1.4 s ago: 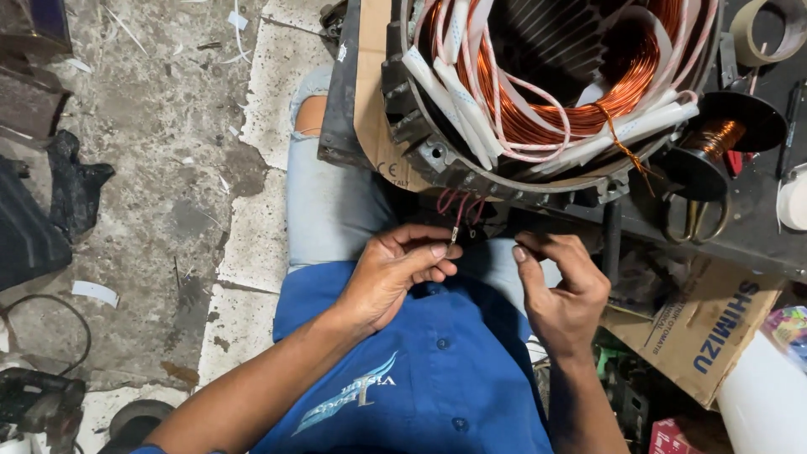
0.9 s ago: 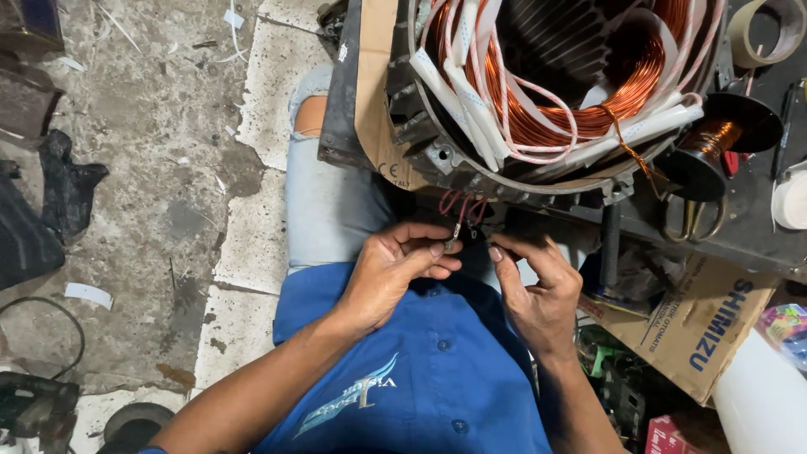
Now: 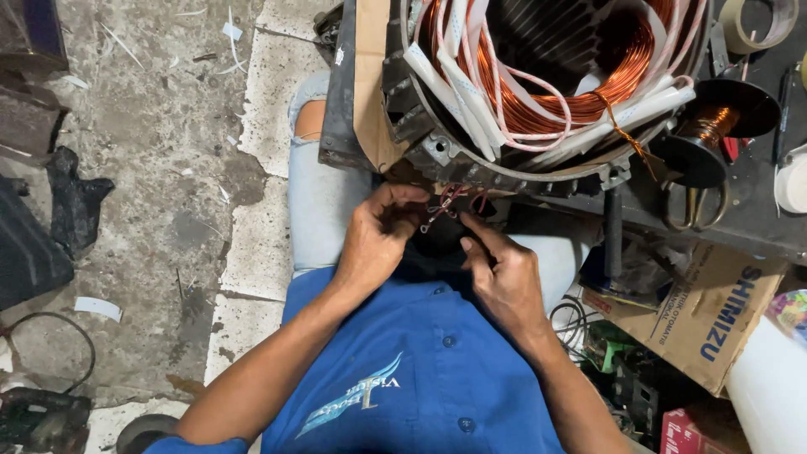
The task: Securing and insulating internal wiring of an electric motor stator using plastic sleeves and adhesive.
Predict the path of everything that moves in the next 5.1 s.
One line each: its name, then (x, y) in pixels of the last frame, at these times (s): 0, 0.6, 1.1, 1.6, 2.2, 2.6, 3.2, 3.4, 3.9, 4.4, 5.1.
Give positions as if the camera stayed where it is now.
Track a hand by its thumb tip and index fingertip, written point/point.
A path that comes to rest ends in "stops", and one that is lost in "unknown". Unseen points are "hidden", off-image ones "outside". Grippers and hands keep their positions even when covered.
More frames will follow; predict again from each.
red lead wires with ring terminals: (449, 206) (452, 204) (453, 228) (456, 233) (454, 222) (454, 215) (451, 208) (454, 221) (453, 216) stops
left hand: (410, 224)/(424, 198) (427, 195)/(441, 198) (409, 190)/(444, 194) (400, 202)/(441, 206) (427, 218)/(425, 217) (433, 218)/(430, 218) (434, 227)/(419, 213) (472, 212)/(490, 200) (501, 128)/(516, 114) (512, 144)/(511, 143) (491, 131)/(489, 137)
right hand: (470, 241)/(463, 216) (462, 213)/(473, 199) (490, 221)/(475, 219) (496, 229)/(475, 223) (485, 226)/(489, 208) (489, 217)/(489, 202) (455, 199)/(469, 201) (463, 203)/(471, 202) (467, 214)/(470, 202) (465, 215)/(468, 206) (460, 224)/(461, 218)

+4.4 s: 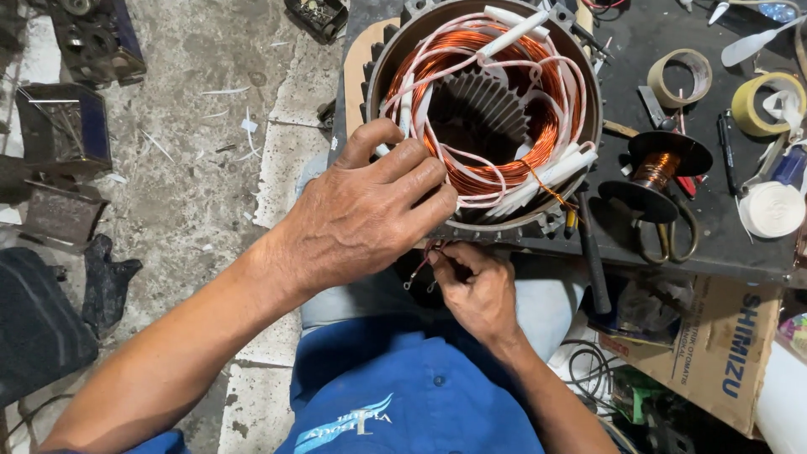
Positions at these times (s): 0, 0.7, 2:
red lead wires with ring terminals: (426, 262) (425, 261) (447, 287)
left hand: (440, 197)/(438, 196) (423, 189)/(423, 194) (421, 193)/(421, 195)
right hand: (437, 260)/(440, 252) (435, 269)/(437, 263) (448, 268)/(447, 273)

